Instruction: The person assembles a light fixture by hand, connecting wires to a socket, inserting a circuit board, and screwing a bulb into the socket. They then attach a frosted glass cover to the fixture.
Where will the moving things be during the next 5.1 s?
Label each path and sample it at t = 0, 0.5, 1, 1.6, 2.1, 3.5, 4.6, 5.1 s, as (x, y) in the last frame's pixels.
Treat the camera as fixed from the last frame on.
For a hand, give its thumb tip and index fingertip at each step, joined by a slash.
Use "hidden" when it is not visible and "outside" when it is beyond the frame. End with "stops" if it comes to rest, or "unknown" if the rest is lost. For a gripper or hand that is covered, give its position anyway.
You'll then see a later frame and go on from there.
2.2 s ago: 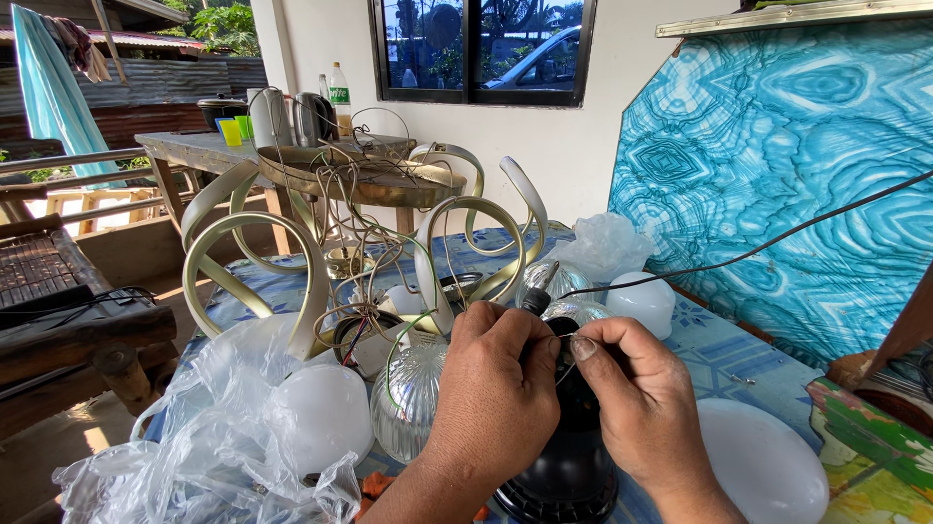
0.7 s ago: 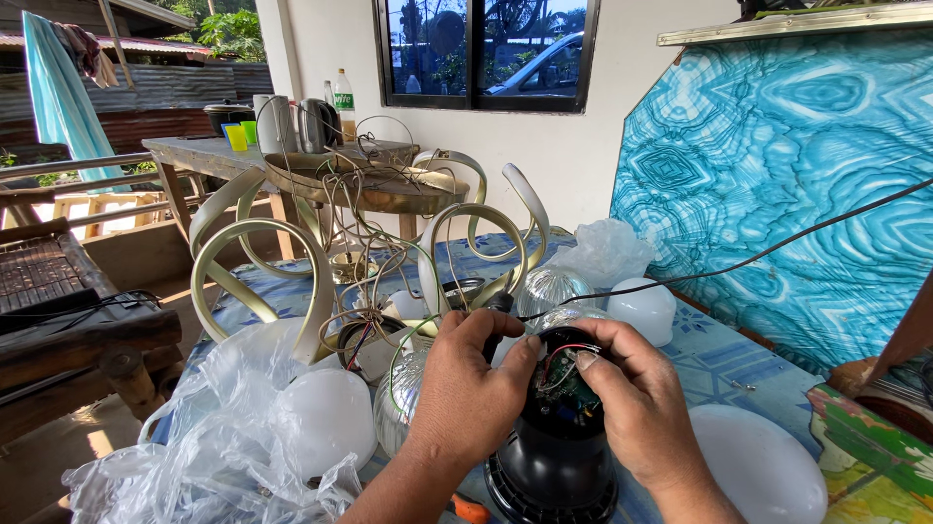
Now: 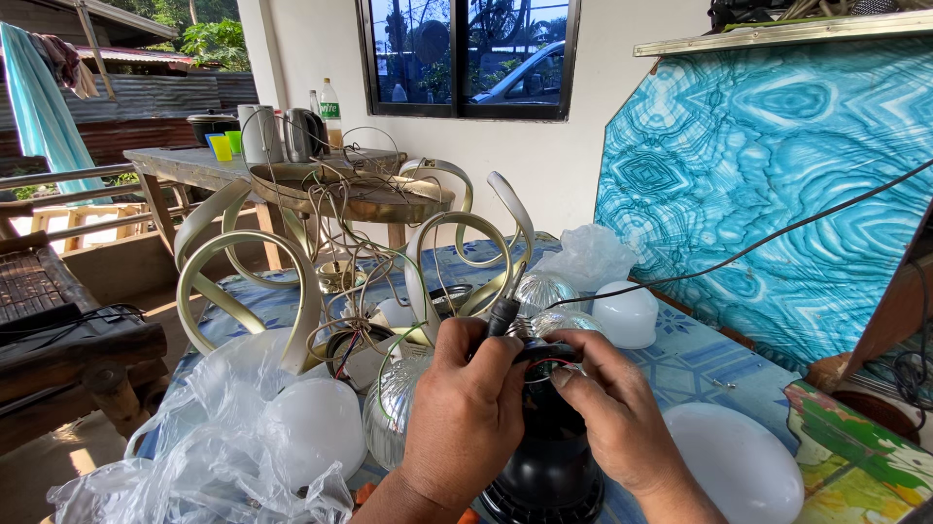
black lamp housing: (547, 463) (544, 468) (532, 461) (526, 460) (544, 446) (536, 464) (547, 470) (548, 474)
black cap with metal screw base: (542, 354) (542, 377) (528, 373) (529, 389) (527, 363) (528, 373) (537, 385) (536, 387)
black-handled screwdriver: (501, 314) (510, 339) (485, 340) (504, 344) hidden (503, 321) (508, 330) (508, 334)
left hand: (521, 365)/(515, 348) (529, 409)/(521, 371) (521, 395)/(497, 367) (545, 378)/(507, 375) (531, 346)/(518, 353) (543, 361)/(513, 349) (559, 371)/(521, 350) (556, 369)/(517, 359)
right hand: (563, 375)/(543, 347) (566, 391)/(554, 356) (559, 394)/(557, 359) (557, 418)/(550, 371) (553, 447)/(570, 344) (581, 429)/(568, 407) (585, 429)/(567, 389) (570, 419)/(564, 389)

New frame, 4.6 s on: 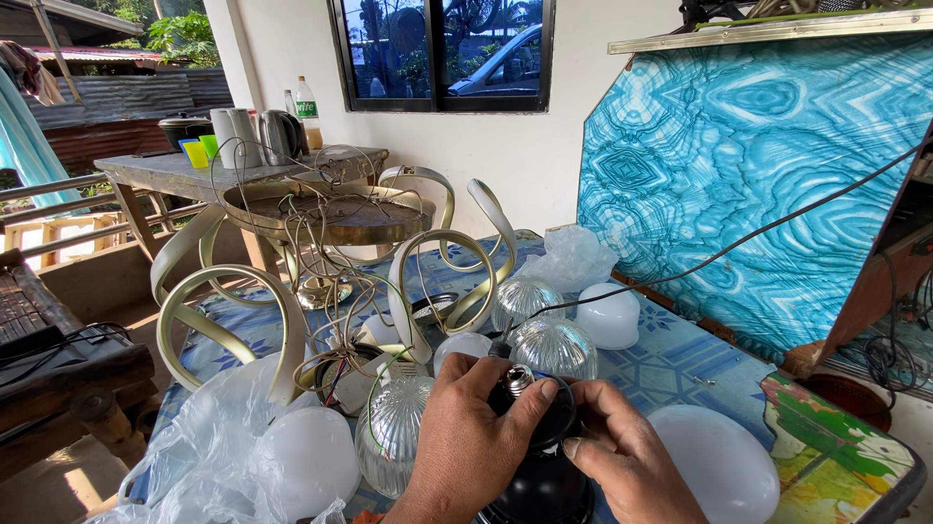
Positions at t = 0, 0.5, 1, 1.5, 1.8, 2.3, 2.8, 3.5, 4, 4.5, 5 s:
black lamp housing: (542, 483) (544, 487) (542, 490) (543, 476) (540, 474) (539, 473) (541, 462) (543, 462) (540, 449) stops
black cap with metal screw base: (529, 405) (529, 406) (534, 410) (537, 419) (536, 417) (535, 419) (532, 413) (533, 414) (532, 420) stops
left hand: (549, 391)/(512, 368) (547, 389)/(508, 377) (556, 401)/(516, 381) (561, 417)/(521, 380) (560, 417)/(522, 381) (563, 428)/(523, 384) (556, 436)/(518, 374) (556, 436)/(513, 364) (558, 454)/(519, 365) (564, 462)/(520, 363) (556, 467)/(520, 367)
right hand: (578, 442)/(559, 400) (562, 434)/(557, 401) (542, 481)/(557, 363) (515, 475)/(583, 348) (510, 479)/(545, 378) (510, 474)/(562, 366) (515, 469)/(557, 363) (517, 470)/(570, 356) (523, 471)/(562, 365) stops

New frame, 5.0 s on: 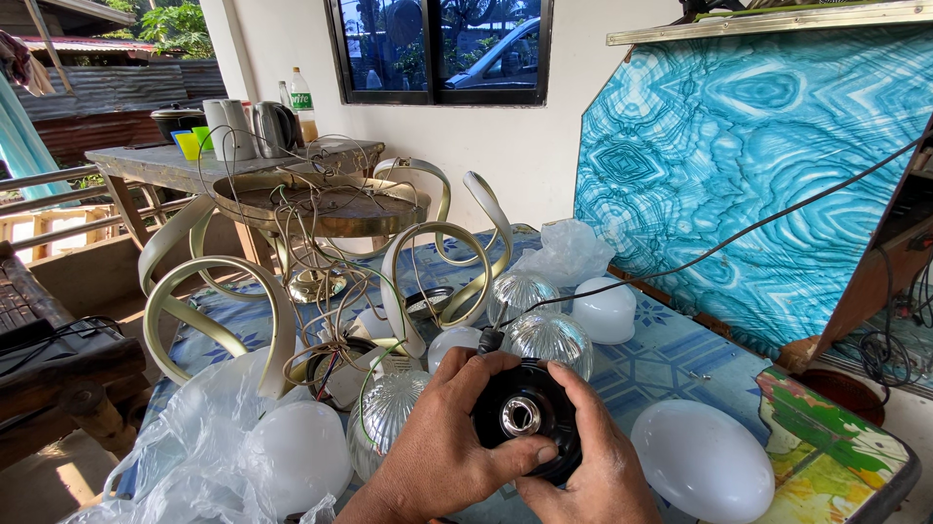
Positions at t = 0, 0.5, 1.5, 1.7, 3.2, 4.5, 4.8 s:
black cap with metal screw base: (523, 419) (523, 422) (535, 418) (533, 409) (533, 397) stops
small metal screw: (700, 371) (700, 371) hidden hidden hidden (592, 366) (579, 400)
left hand: (548, 461)/(513, 361) (550, 471)/(517, 363) (561, 466)/(527, 360) (562, 450)/(527, 354) (562, 425)/(521, 349) stops
right hand: (521, 470)/(557, 357) (524, 471)/(555, 360) (664, 377)/(664, 356) (707, 377)/(705, 369) (692, 375)/(691, 370) (607, 378)/(593, 365) (592, 413)/(582, 404)

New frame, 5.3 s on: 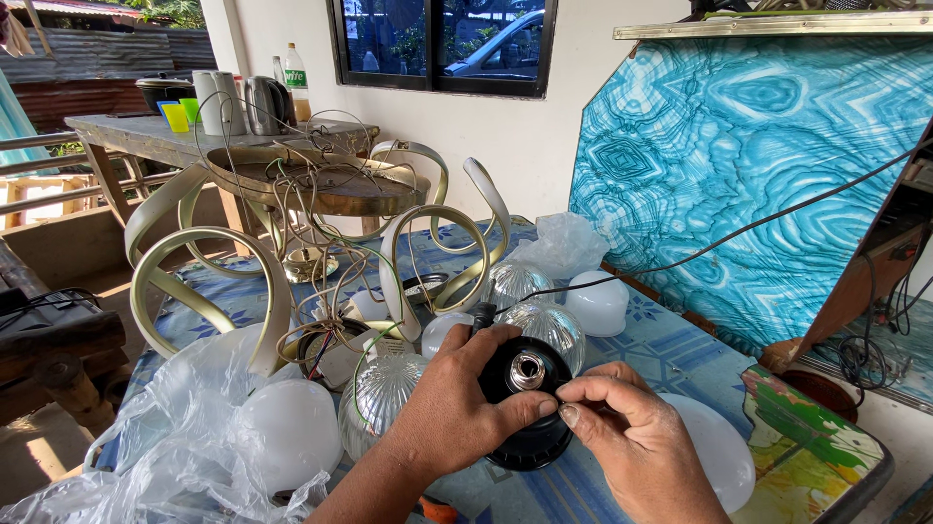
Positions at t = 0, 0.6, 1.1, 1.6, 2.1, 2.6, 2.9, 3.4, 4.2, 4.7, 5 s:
black lamp housing: (526, 434) (525, 434) (527, 434) (524, 429) (512, 419) (506, 439) (511, 429) (516, 430) (528, 427) stops
black cap with metal screw base: (525, 378) (524, 379) (526, 377) (521, 373) (521, 376) (510, 370) (519, 369) (527, 378) (537, 378) (542, 383) (546, 387)
black-handled screwdriver: (484, 316) (483, 316) (484, 315) (480, 313) (430, 305) (481, 293) (492, 314) (502, 327) (514, 356) (520, 351) (520, 344)
left hand: (553, 410)/(515, 334) (552, 408)/(516, 333) (555, 410)/(516, 333) (550, 398)/(502, 329) (475, 323)/(447, 267) (497, 296)/(490, 320) (514, 309)/(505, 314) (525, 329)/(501, 349) (535, 360)/(524, 361) (544, 362)/(519, 369) (546, 367)/(515, 361)
right hand: (567, 413)/(560, 405) (566, 417)/(562, 404) (573, 409)/(571, 396) (550, 369)/(540, 335) (558, 377)/(543, 338) (544, 387)/(540, 345) (505, 420)/(545, 341) (487, 429)/(554, 334) (503, 425)/(548, 333) (503, 428)/(542, 338) (501, 424)/(544, 340)

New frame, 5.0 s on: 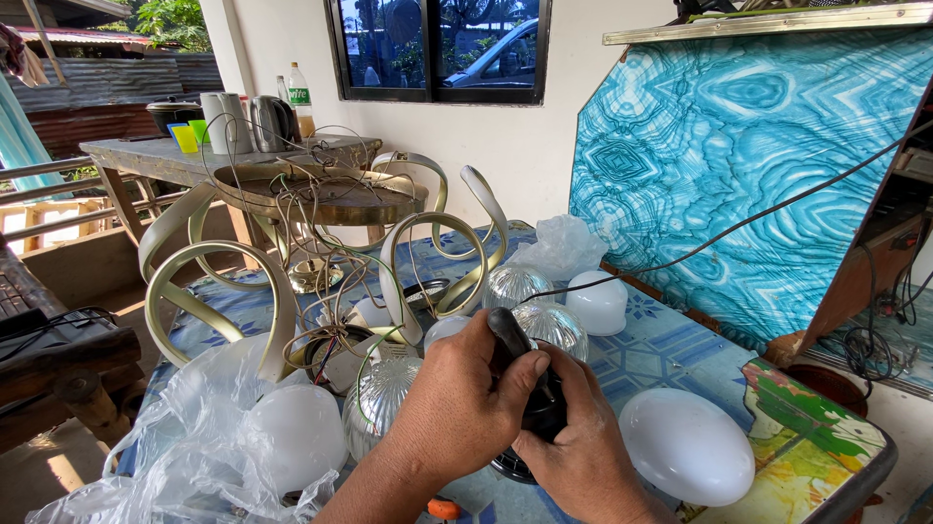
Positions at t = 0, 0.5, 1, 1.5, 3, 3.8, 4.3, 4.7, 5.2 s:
black cap with metal screw base: (545, 386) (546, 393) (544, 393) (545, 380) (528, 374) (536, 373) (534, 373) (539, 373) (551, 380)
black-handled screwdriver: (516, 344) (528, 348) (508, 342) (523, 353) (478, 446) (479, 455) (472, 363) (490, 340) (520, 356)
left hand: (541, 364)/(512, 360) (537, 384)/(528, 370) (545, 343)/(511, 346) (550, 359)/(513, 333) (531, 432)/(485, 375) (524, 427)/(487, 386) (477, 375)/(466, 353) (521, 357)/(497, 315) (550, 372)/(541, 337)
right hand: (503, 423)/(543, 340) (506, 423)/(541, 339) (505, 427)/(539, 339) (505, 422)/(539, 347) (509, 421)/(547, 341) (503, 423)/(558, 334) stops

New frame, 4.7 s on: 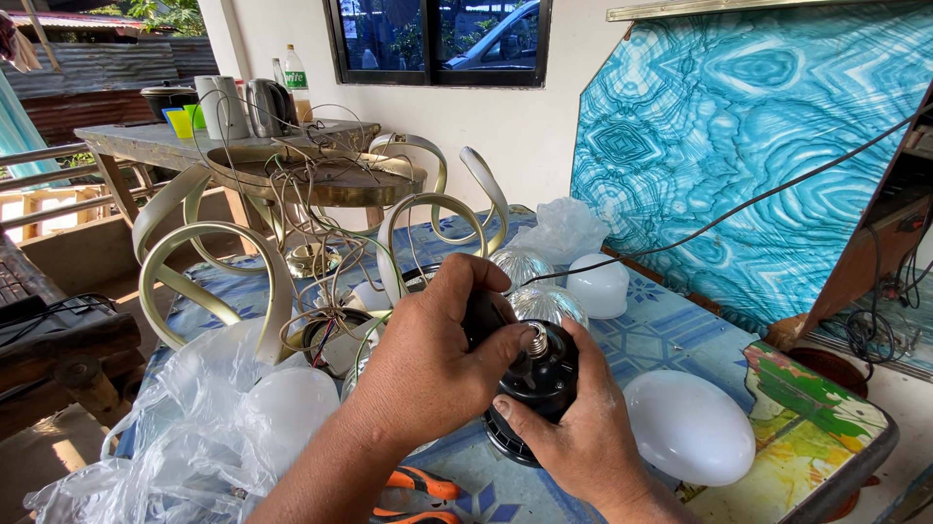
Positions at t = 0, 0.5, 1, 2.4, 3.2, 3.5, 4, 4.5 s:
black lamp housing: (532, 406) (540, 411) (543, 409) (552, 405) (563, 403) (568, 403) (570, 397) (583, 392)
black cap with metal screw base: (539, 358) (551, 366) (553, 365) (560, 360) (570, 365) (575, 369) (574, 360) (581, 357)
black-handled screwdriver: (488, 323) (519, 339) (521, 339) (539, 344) hidden hidden hidden hidden
left hand: (521, 341)/(496, 298) (550, 356)/(541, 320) (548, 357)/(543, 318) (548, 365)/(546, 280) (558, 356)/(535, 337) (576, 361)/(549, 334) (567, 362)/(561, 313) (581, 362)/(566, 325)

